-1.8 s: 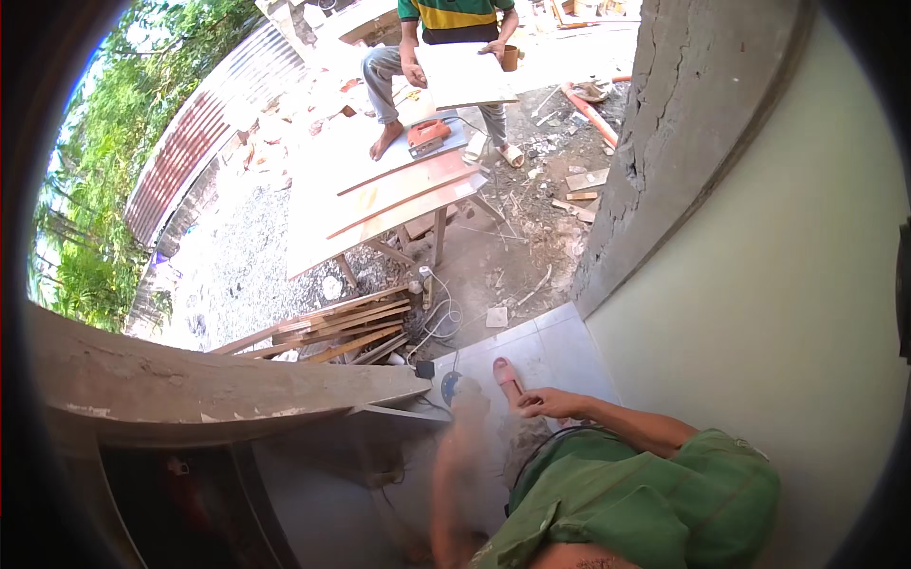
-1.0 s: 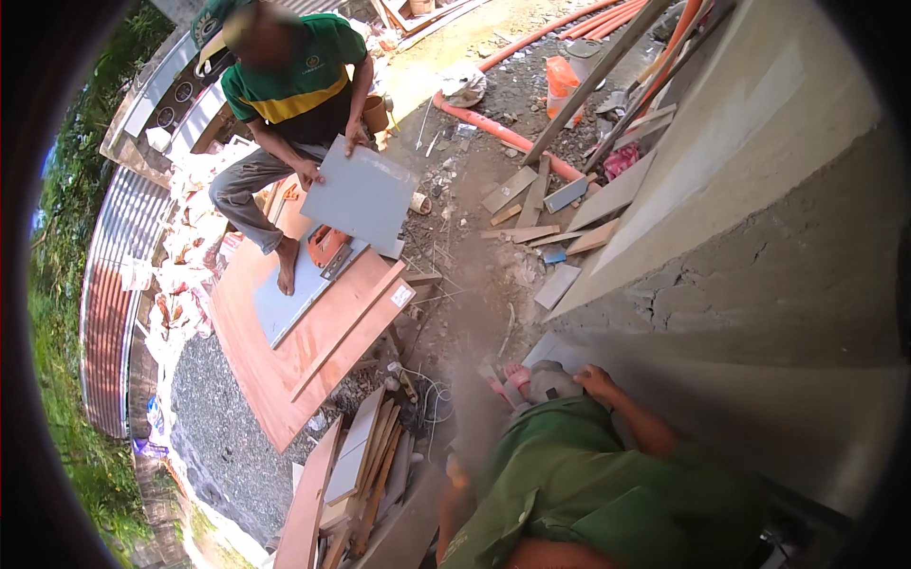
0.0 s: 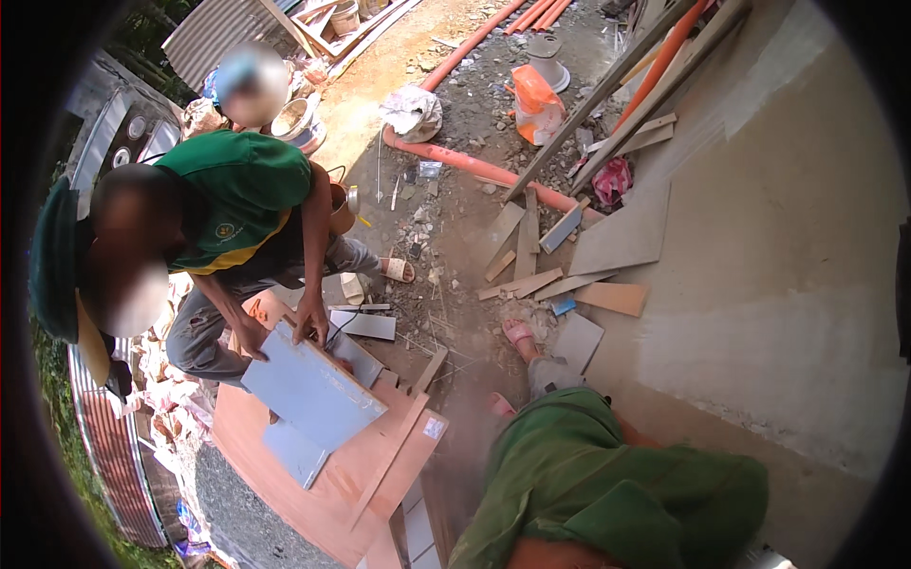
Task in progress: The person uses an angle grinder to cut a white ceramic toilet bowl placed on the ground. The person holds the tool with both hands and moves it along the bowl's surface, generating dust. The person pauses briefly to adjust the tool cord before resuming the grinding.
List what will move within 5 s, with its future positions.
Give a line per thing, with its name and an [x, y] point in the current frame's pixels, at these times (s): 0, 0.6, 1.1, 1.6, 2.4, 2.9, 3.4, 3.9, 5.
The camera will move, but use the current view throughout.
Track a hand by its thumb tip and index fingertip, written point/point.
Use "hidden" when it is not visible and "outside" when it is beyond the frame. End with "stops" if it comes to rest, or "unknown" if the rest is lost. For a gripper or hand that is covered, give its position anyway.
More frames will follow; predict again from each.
orange and grey angle grinder: hidden hidden hidden [534, 252] [491, 151] [483, 105] [485, 80] [506, 34] [486, 7]
left hand: [446, 420]/[440, 420] [421, 369]/[419, 374] [363, 308]/[363, 314] [339, 278]/[341, 286] [369, 126]/[369, 132] [413, 64]/[413, 68] [441, 37]/[442, 43] [481, 18]/[476, 28] [483, 10]/[481, 14]
right hand: [581, 396]/[585, 396] [610, 331]/[613, 328] [552, 301]/[558, 303] [521, 260]/[529, 267] [482, 148]/[487, 162] [471, 98]/[476, 115] [464, 76]/[467, 86] [487, 30]/[497, 44] [462, 5]/[471, 5]

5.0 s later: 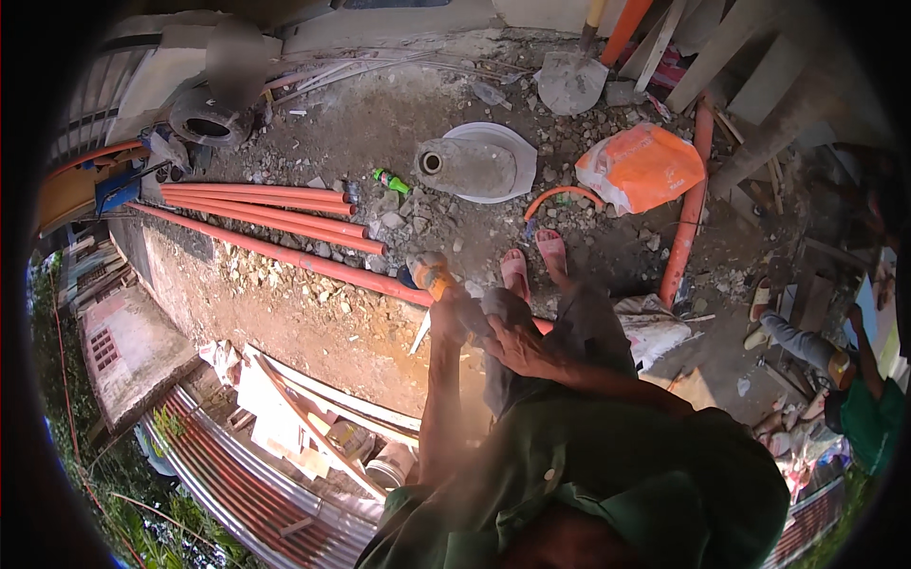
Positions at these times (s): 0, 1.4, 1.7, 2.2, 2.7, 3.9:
orange and grey angle grinder: [434, 280] [465, 201] [463, 198] [463, 191] [467, 181] [469, 159]
left hand: [449, 285]/[462, 284] [470, 242]/[457, 214] [470, 237]/[453, 212] [469, 231]/[451, 206] [470, 219]/[453, 195] [473, 197]/[457, 171]
right hand: [492, 338]/[487, 319] [457, 213]/[453, 219] [456, 206]/[452, 213] [455, 198]/[452, 206] [457, 187]/[456, 193] [460, 167]/[457, 172]

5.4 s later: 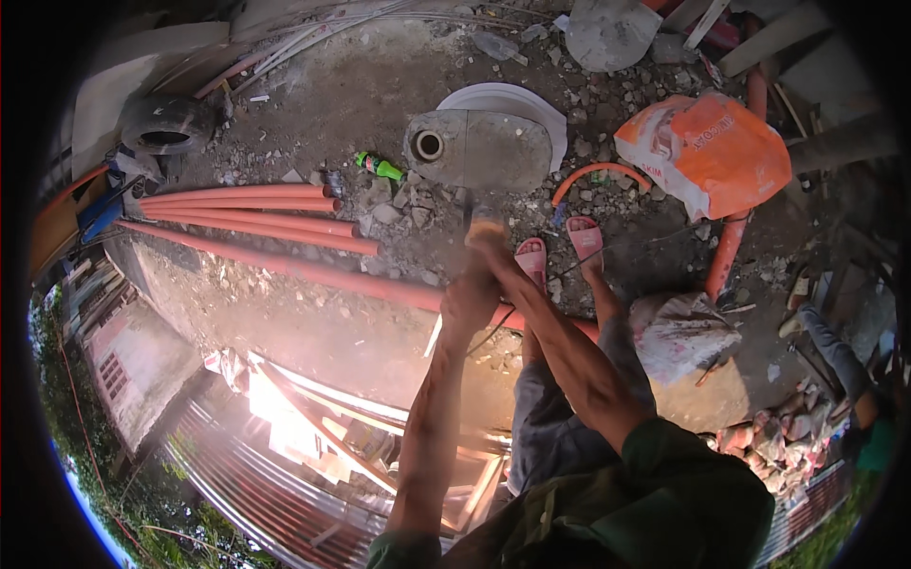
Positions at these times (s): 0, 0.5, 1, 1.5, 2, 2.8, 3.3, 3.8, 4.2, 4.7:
orange and grey angle grinder: [485, 228] [489, 210] [491, 195] [492, 179] [497, 156] [499, 129] [493, 159] [498, 195] [496, 229] [509, 209]
left hand: [501, 284]/[483, 247] [507, 265]/[487, 227] [507, 249]/[485, 217] [504, 235]/[476, 200] [510, 216]/[479, 177] [509, 187]/[484, 151] [503, 216]/[479, 178] [500, 250]/[483, 218] [507, 287]/[495, 251] [515, 265]/[505, 235]
right hand: [472, 240]/[473, 241] [478, 219]/[472, 227] [478, 204]/[473, 212] [478, 188]/[475, 195] [481, 165]/[477, 175] [484, 137]/[478, 146] [475, 169]/[474, 175] [474, 205]/[470, 213] [475, 238]/[473, 241] [495, 213]/[487, 223]

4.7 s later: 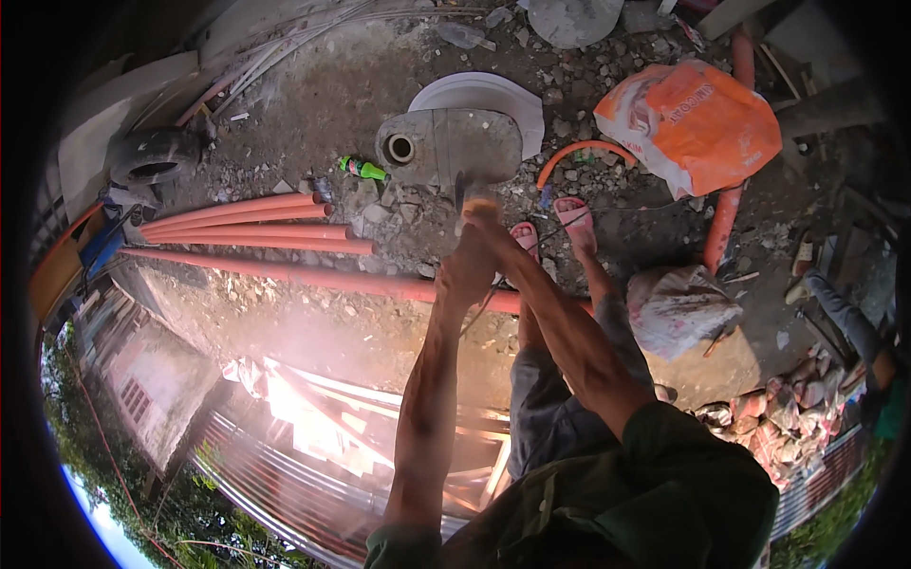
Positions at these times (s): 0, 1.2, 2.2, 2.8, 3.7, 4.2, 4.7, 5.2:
orange and grey angle grinder: [480, 206] [476, 178] [474, 160] [476, 140] [413, 226] [475, 261] [488, 213] [492, 208]
left hand: [490, 263]/[477, 233] [486, 234]/[470, 204] [489, 216]/[465, 179] [489, 196]/[467, 160] [470, 314]/[420, 285] [517, 330]/[485, 310] [520, 281]/[478, 240] [521, 266]/[481, 227]
right hand: [467, 212]/[462, 222] [462, 185]/[457, 201] [456, 170]/[454, 181] [458, 149]/[454, 161] [408, 277]/[427, 237] [467, 279]/[470, 263] [473, 240]/[472, 235] [496, 223]/[489, 227]

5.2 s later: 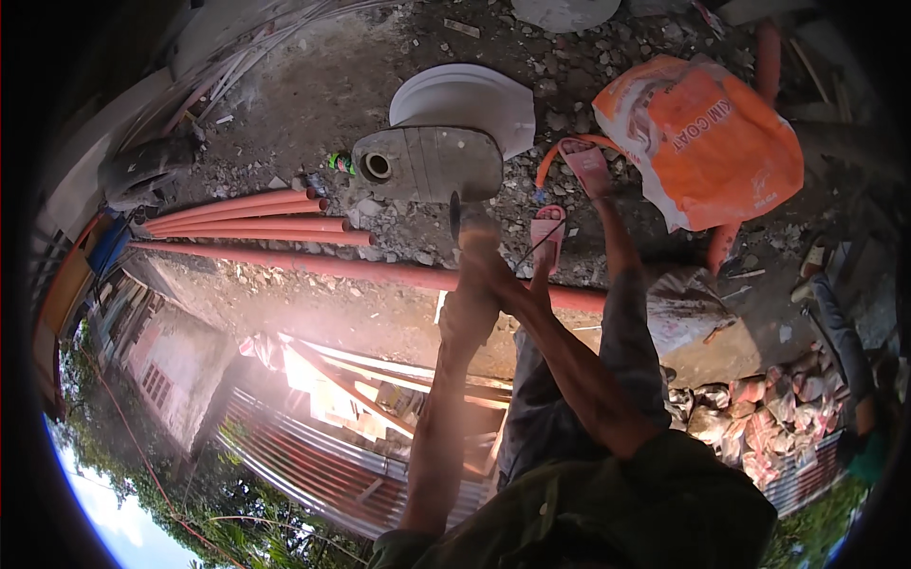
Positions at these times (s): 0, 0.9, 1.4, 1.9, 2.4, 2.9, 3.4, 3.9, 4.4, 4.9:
orange and grey angle grinder: [477, 232] [478, 206] [478, 195] [474, 186] [477, 171] [475, 151] [473, 173] [471, 213] [474, 225] [490, 235]
left hand: [503, 296]/[465, 252] [497, 275]/[462, 250] [499, 264]/[462, 238] [493, 252]/[459, 229] [493, 242]/[461, 218] [489, 223]/[454, 198] [488, 242]/[454, 216] [492, 279]/[456, 256] [493, 290]/[459, 265] [510, 299]/[480, 253]
right hand: [481, 247]/[475, 247] [462, 227]/[454, 239] [464, 214]/[453, 229] [461, 205]/[454, 215] [459, 193]/[455, 200] [459, 168]/[451, 178] [447, 206]/[447, 200] [454, 235]/[450, 238] [460, 248]/[454, 249] [478, 251]/[470, 253]

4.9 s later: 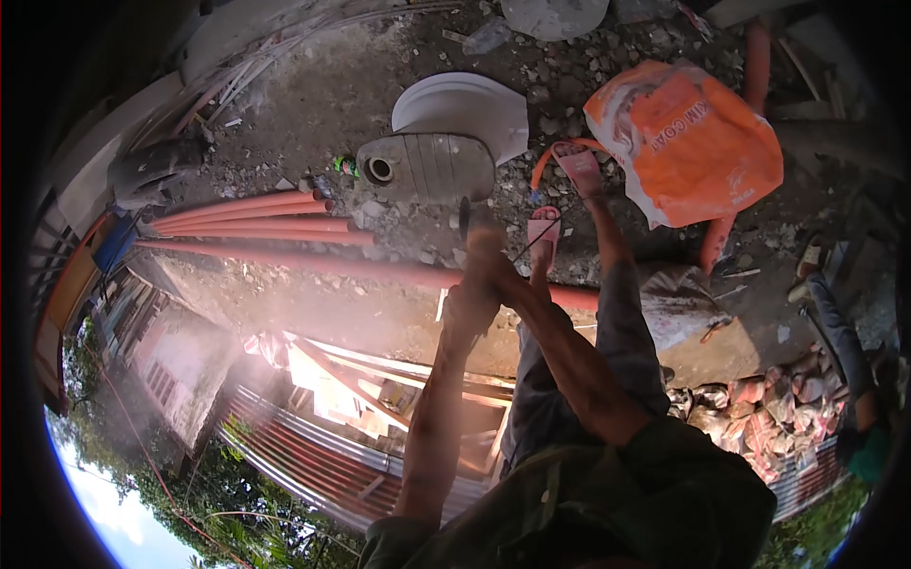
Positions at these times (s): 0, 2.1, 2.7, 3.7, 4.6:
orange and grey angle grinder: [484, 233] [482, 195] [483, 182] [480, 165] [484, 217]
left hand: [502, 292]/[475, 250] [497, 261]/[473, 212] [498, 250]/[468, 200] [496, 233]/[468, 185] [496, 286]/[472, 240]
right hand: [473, 249]/[467, 251] [470, 214]/[466, 224] [465, 197]/[461, 203] [471, 179]/[463, 191] [474, 221]/[469, 232]

